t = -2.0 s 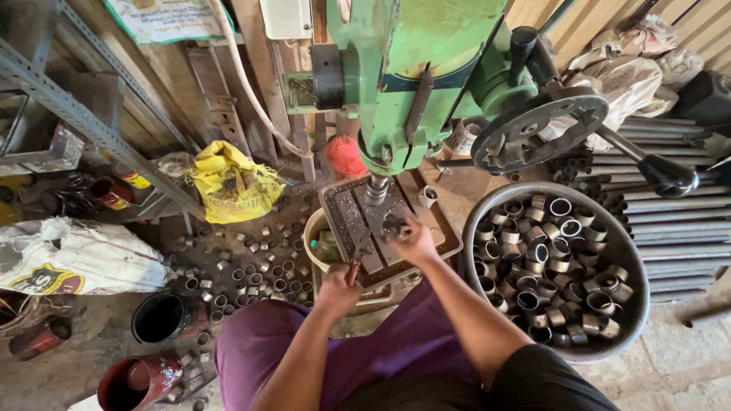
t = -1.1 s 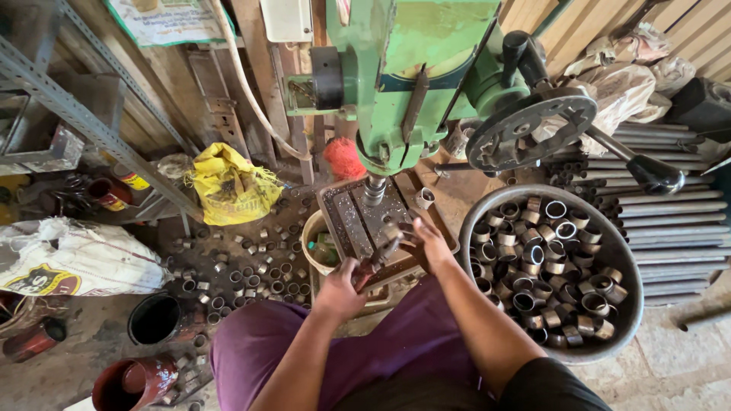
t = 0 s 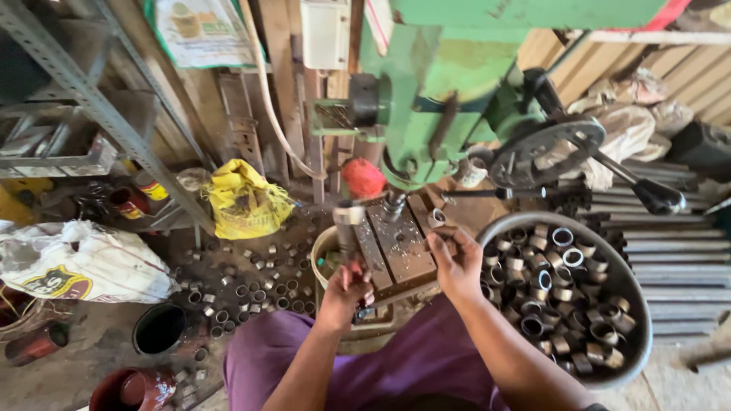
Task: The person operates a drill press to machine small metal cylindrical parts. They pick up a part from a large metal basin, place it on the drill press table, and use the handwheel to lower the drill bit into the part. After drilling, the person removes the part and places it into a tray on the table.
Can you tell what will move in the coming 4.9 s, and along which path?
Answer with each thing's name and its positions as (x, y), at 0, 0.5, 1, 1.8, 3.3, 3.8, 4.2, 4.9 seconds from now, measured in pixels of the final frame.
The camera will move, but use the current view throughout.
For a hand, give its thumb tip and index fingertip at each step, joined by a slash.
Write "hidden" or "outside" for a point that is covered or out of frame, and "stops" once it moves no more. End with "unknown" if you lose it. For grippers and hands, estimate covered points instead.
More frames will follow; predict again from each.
red-handled pliers: (352, 257) (337, 250) (342, 243) (402, 285) (357, 264) stops
short steel pipe sleeve: (348, 213) (319, 213) (330, 212) (411, 245) (378, 246) (379, 248) (378, 247) (378, 242)
black drill press handwheel with feed levers: (546, 153) (546, 153) (546, 153) (546, 153) (553, 161) (553, 167) (550, 167) (545, 164)
left hand: (370, 288)/(363, 273) (359, 270)/(349, 254) (364, 275)/(354, 259) (409, 325)/(413, 296) (342, 279)/(345, 261) (343, 276)/(344, 261) (345, 279)/(346, 257) (349, 269)/(345, 259)
right hand: (431, 235)/(430, 231) (258, 48)/outside (219, 65)/(233, 10) (415, 247)/(419, 211) (600, 182)/(565, 169) (713, 62)/(660, 23) (568, 235)/(559, 201) (526, 159)/(502, 167)

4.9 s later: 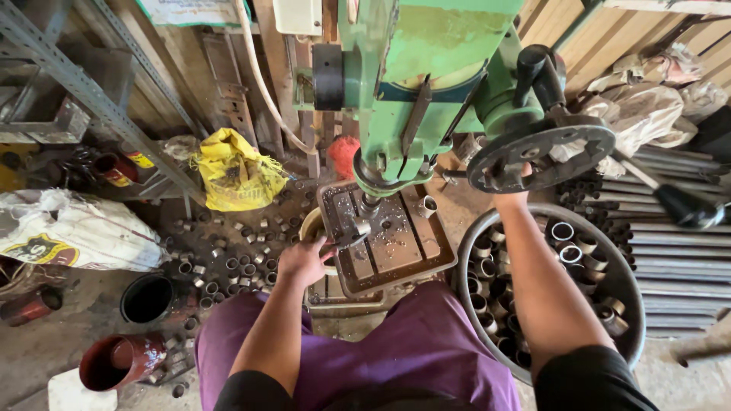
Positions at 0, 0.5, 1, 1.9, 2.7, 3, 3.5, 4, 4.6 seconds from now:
red-handled pliers: (339, 243) (341, 242) (341, 244) (340, 245) (339, 245) (339, 245) (338, 245) (339, 244) (323, 265)
short steel pipe sleeve: (361, 226) (362, 227) (362, 229) (361, 229) (361, 228) (361, 228) (359, 227) (359, 225) (348, 238)
black drill press handwheel with feed levers: (540, 154) (545, 161) (550, 169) (537, 161) (536, 158) (538, 159) (536, 156) stops
left hand: (329, 252)/(326, 242) (330, 253)/(327, 242) (331, 254)/(326, 244) (329, 255)/(325, 242) (328, 255)/(324, 244) (326, 257)/(325, 243) (326, 259)/(324, 245) (322, 257)/(325, 242) (316, 296)/(332, 283)
right hand: (522, 146)/(496, 153) (535, 115)/(514, 113) (585, 109)/(568, 105) (575, 207)/(578, 193) (544, 202)/(553, 185) (543, 201)/(554, 186) (524, 194)/(533, 183) (656, 180)/(697, 155) (633, 171)/(634, 167)

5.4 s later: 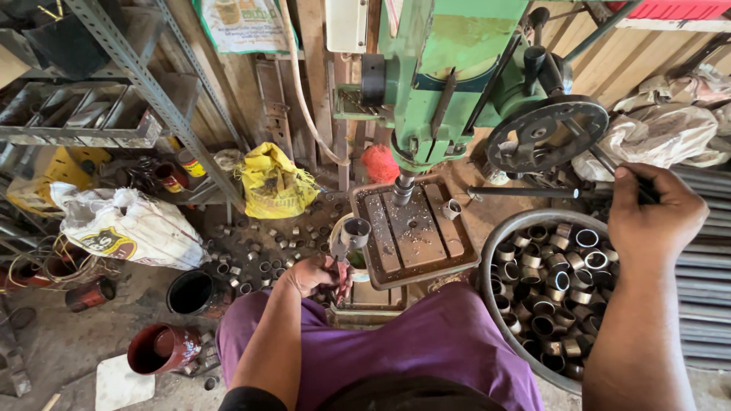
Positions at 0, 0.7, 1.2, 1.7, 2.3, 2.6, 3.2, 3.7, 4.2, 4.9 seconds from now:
red-handled pliers: (342, 265) (340, 241) (273, 258) (343, 255) (408, 262) (439, 281) (437, 277) (369, 251) (369, 243) (369, 242)
short steel pipe sleeve: (356, 232) (371, 228) hidden hidden hidden hidden hidden hidden hidden hidden
short steel pipe sleeve: hidden hidden hidden hidden hidden (525, 280) (469, 269) (388, 234) (389, 229) (387, 228)
left hand: (340, 282)/(341, 281) (327, 242)/(324, 243) (271, 268)/(257, 258) (335, 277)/(337, 263) (386, 278)/(397, 264) (417, 288)/(427, 283) (413, 300)/(418, 291) (363, 262)/(354, 245) (365, 251)/(359, 242) (365, 251)/(356, 242)
right hand: (626, 176)/(628, 172) (615, 186)/(616, 178) (596, 186)/(606, 175) (600, 239)/(595, 236) (526, 287)/(545, 276) (519, 278)/(519, 277) (478, 285)/(478, 258) outside/(666, 167) (597, 196)/(593, 168) (567, 196)/(569, 172)

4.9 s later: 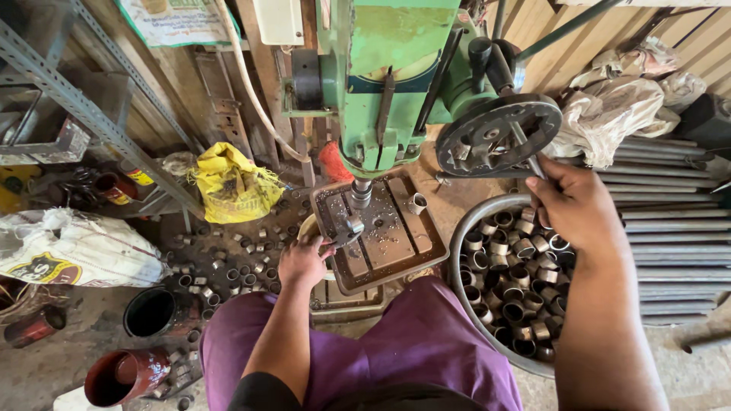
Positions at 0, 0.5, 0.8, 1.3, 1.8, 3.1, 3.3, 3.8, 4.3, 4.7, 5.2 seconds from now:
right hand: (529, 183)/(530, 158) (509, 181)/(512, 166) (505, 182)/(510, 167) (499, 180)/(502, 167) (505, 176)/(501, 168) (562, 49)/(541, 37) (517, 31)/outside (545, 132)/(543, 104) (512, 172)/(510, 162) (515, 177)/(516, 172) (626, 172)/outside

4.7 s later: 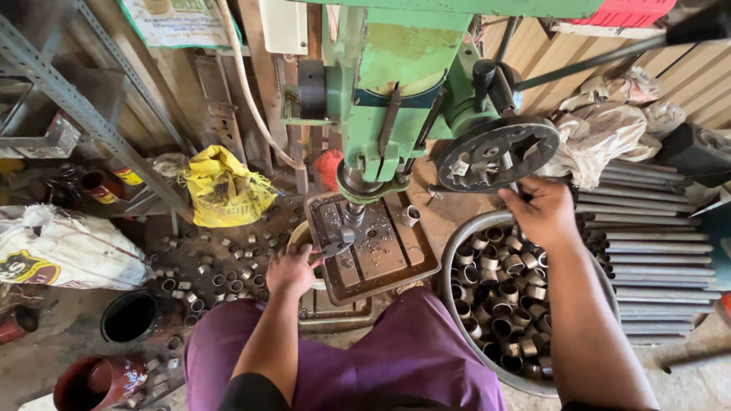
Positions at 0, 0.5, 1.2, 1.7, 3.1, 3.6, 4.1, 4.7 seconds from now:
red-handled pliers: (328, 250) (329, 254) (283, 257) (259, 267) (386, 280) (381, 287) (343, 264) (335, 248)
short steel pipe sleeve: (346, 235) (347, 237) (305, 237) hidden hidden hidden hidden hidden
short steel pipe sleeve: hidden hidden hidden hidden (423, 271) (416, 273) (363, 251) (353, 233)
left hand: (323, 259)/(312, 252) (319, 260)/(310, 256) (269, 282)/(267, 268) (248, 294)/(248, 285) (360, 312)/(368, 299) (356, 317)/(369, 300) (335, 274)/(327, 261) (330, 257)/(320, 249)
right hand: (504, 193)/(506, 188) (611, 194)/(708, 153) (555, 283)/(569, 273) (532, 317)/(540, 309) (410, 284)/(409, 262) (397, 293)/(403, 259) (589, 214)/(525, 197) (563, 203)/(554, 190)

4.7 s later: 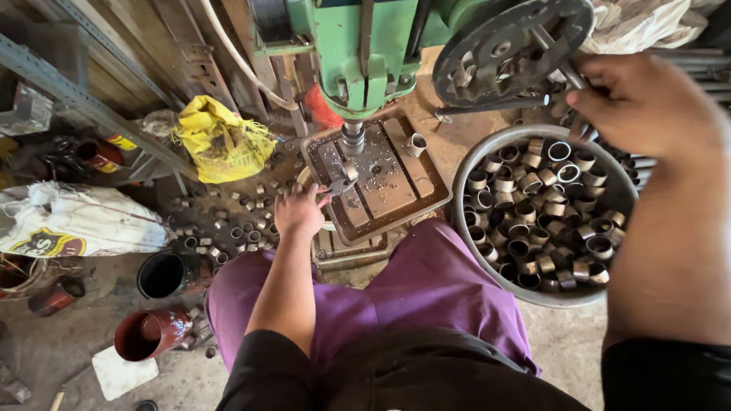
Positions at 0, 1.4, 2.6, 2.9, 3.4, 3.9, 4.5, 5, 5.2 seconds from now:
right hand: (577, 103)/(567, 90) (517, 108)/(519, 86) (507, 108)/(509, 95) (505, 105)/(506, 100) (508, 103)/(500, 110) (506, 104)/(501, 110) (501, 103)/(496, 114) (502, 103)/(496, 111) (496, 92)/(489, 102)

